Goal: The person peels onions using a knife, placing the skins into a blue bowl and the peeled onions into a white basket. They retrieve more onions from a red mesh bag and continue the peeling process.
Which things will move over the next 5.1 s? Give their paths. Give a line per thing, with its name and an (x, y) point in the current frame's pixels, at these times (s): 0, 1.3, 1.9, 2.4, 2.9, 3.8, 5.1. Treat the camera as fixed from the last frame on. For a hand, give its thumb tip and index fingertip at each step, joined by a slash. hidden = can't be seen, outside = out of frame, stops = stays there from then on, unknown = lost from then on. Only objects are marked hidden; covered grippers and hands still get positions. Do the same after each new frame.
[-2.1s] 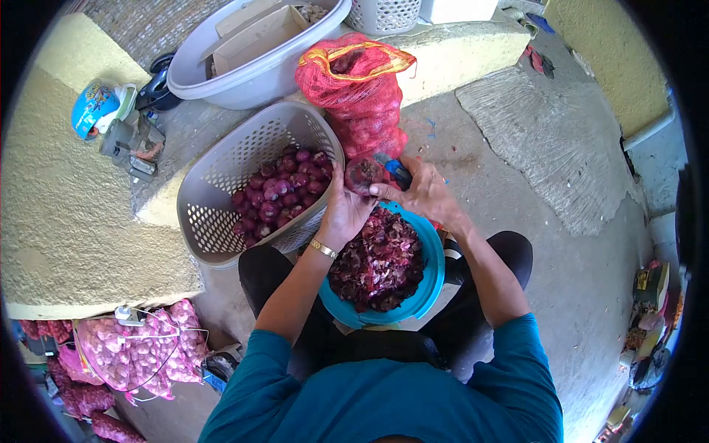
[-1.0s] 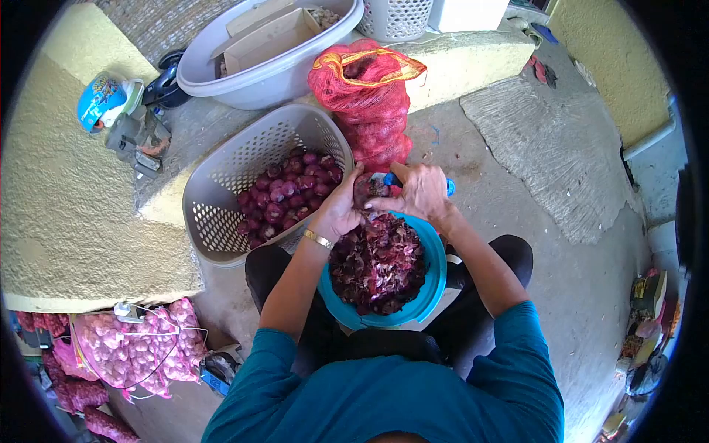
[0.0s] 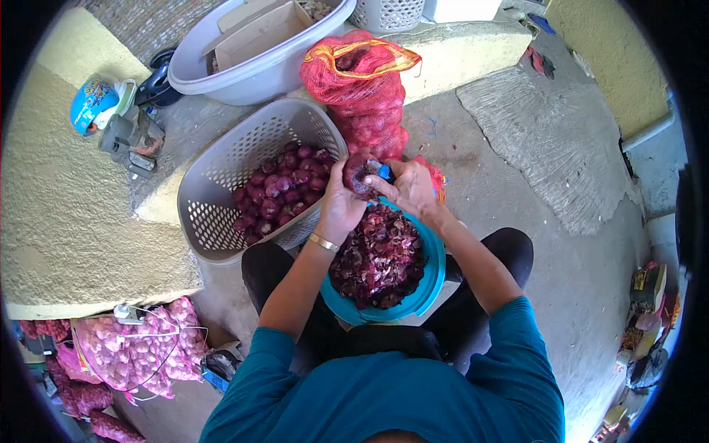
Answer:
large red onion: (361, 174) (359, 172) (357, 169) (357, 173) (355, 176) (356, 177) (317, 169)
blue utility knife: (390, 174) (390, 175) (388, 173) (388, 172) (392, 170) (390, 175) (398, 190)
left hand: (333, 154)/(360, 153) (341, 154)/(364, 154) (333, 153)/(358, 148) (336, 146)/(364, 151) (342, 155)/(360, 159) (333, 148)/(364, 150) (292, 151)/(310, 143)
right hand: (364, 184)/(386, 178) (360, 194)/(386, 176) (356, 189)/(385, 175) (361, 190)/(387, 171) (360, 194)/(396, 172) (362, 189)/(384, 170) (371, 218)/(398, 192)

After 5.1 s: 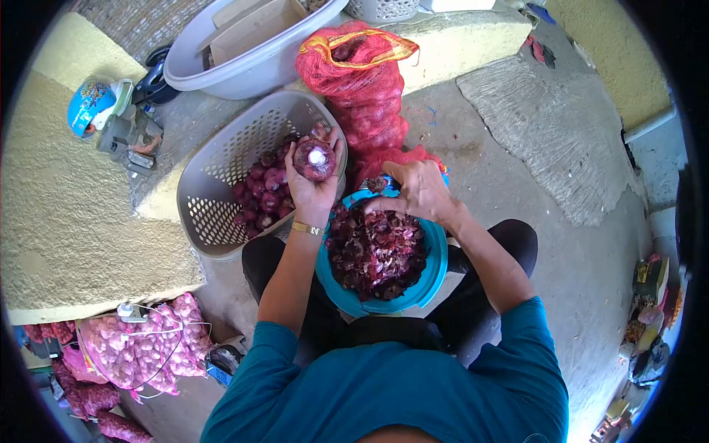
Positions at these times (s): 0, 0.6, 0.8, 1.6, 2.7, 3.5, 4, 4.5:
large red onion: (315, 161) (322, 162) (325, 162) (337, 154) (361, 156) (372, 169) (357, 152) (356, 151)
blue utility knife: (397, 181) (401, 182) (399, 177) (401, 162) (398, 145) (400, 139) (386, 145) (385, 153)
left hand: (288, 144)/(306, 134) (298, 143)/(314, 138) (302, 144)/(318, 139) (309, 142)/(330, 135) (329, 143)/(358, 140) (346, 148)/(377, 154) (332, 142)/(352, 136) (352, 146)/(356, 133)
right hand: (370, 209)/(397, 182) (381, 206)/(402, 182) (381, 189)/(401, 175) (388, 161)/(397, 159) (372, 150)/(382, 153) (373, 142)/(381, 143) (384, 152)/(391, 152) (388, 159)/(396, 156)

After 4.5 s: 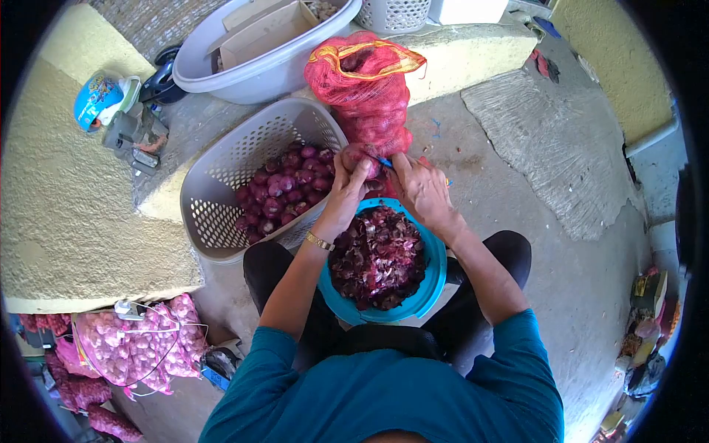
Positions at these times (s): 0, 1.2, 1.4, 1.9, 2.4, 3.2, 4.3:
large red onion: (361, 162) (356, 177) (354, 175) (369, 176) (350, 160) (362, 167) (348, 160)
blue utility knife: (390, 165) (414, 168) (413, 172) (409, 167) (414, 197) (412, 155) (396, 174)
left hand: (358, 157)/(362, 145) (354, 175)/(361, 161) (355, 180)/(357, 158) (382, 184)/(372, 162) (346, 162)/(350, 140) (345, 158)/(360, 143) (332, 151)/(340, 140)
right hand: (393, 171)/(401, 169) (421, 180)/(425, 172) (407, 178)/(416, 168) (392, 173)/(397, 168) (398, 209)/(402, 202) (393, 161)/(398, 160) (378, 187)/(387, 176)

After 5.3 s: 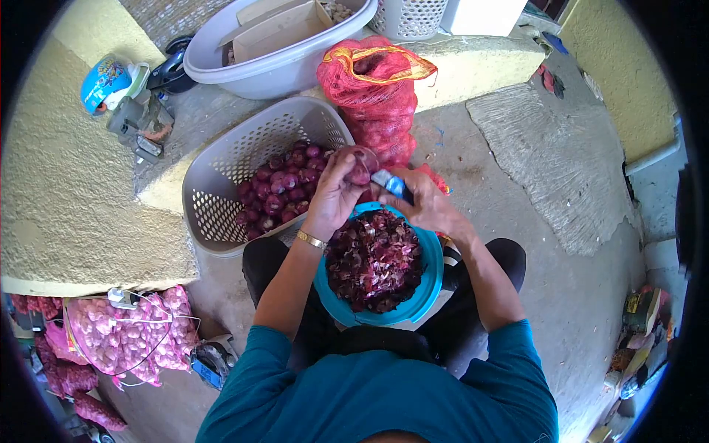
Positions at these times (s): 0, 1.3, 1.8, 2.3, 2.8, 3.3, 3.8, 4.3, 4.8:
large red onion: (359, 165) (355, 163) (359, 167) (364, 172) (358, 164) (345, 155) (360, 171) (354, 168) (350, 166)
blue utility knife: (395, 187) (386, 196) (406, 174) (400, 177) (396, 184) (386, 208) (402, 173) (390, 182) (386, 172)
left hand: (346, 156)/(359, 145) (334, 153)/(344, 142) (334, 155)/(352, 143) (356, 167)/(360, 146) (353, 162)/(363, 147) (325, 148)/(346, 142) (346, 158)/(353, 147) (348, 162)/(351, 147) (334, 157)/(346, 141)
right hand: (384, 193)/(391, 186) (374, 208)/(377, 197) (379, 181)/(383, 170) (376, 187)/(380, 177) (374, 196)/(380, 188) (371, 228)/(375, 215) (369, 183)/(376, 163) (370, 189)/(377, 181) (376, 175)/(383, 178)

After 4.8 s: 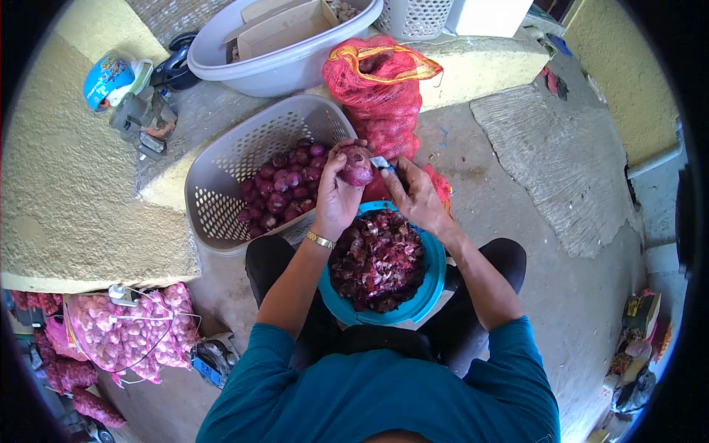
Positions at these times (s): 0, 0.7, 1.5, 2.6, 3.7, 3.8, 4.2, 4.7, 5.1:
large red onion: (356, 165) (361, 167) (358, 166) (366, 162) (366, 174) (366, 174) (370, 175) stops
blue utility knife: (391, 172) (391, 178) (405, 202) (400, 221) (395, 186) (395, 186) (401, 184) (403, 202) (412, 178)
left hand: (340, 156)/(352, 140) (344, 159)/(354, 145) (338, 154)/(351, 144) (345, 152)/(359, 141) (349, 157)/(359, 150) (350, 157)/(359, 151) (352, 160)/(364, 150) (361, 163)/(373, 149) (368, 172)/(373, 147)
right hand: (382, 175)/(388, 178) (374, 179)/(387, 182) (384, 229)/(400, 207) (378, 239)/(394, 221) (384, 181)/(392, 191) (383, 182)/(390, 192) (383, 176)/(395, 191) (385, 210)/(396, 203) (390, 185)/(409, 175)

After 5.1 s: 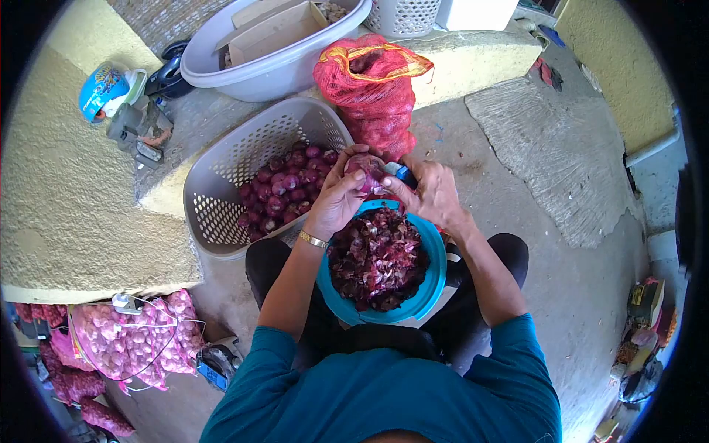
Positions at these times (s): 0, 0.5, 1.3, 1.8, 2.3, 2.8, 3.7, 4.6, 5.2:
blue utility knife: (405, 175) (403, 178) (403, 175) (400, 176) (403, 177) (405, 172) (398, 196) (401, 176) (394, 207)
left hand: (361, 171)/(365, 146) (367, 178)/(368, 150) (363, 175)/(365, 145) (364, 180)/(362, 147) (362, 175)/(364, 147) (360, 175)/(364, 146) (354, 163)/(357, 142) (344, 158)/(361, 146) (333, 154)/(350, 140)
right hand: (384, 183)/(402, 172) (384, 177)/(397, 182) (379, 188)/(402, 173) (383, 177)/(392, 176) (383, 179)/(397, 183) (383, 181)/(398, 170) (377, 205)/(394, 193) (378, 188)/(400, 174) (375, 217)/(391, 200)

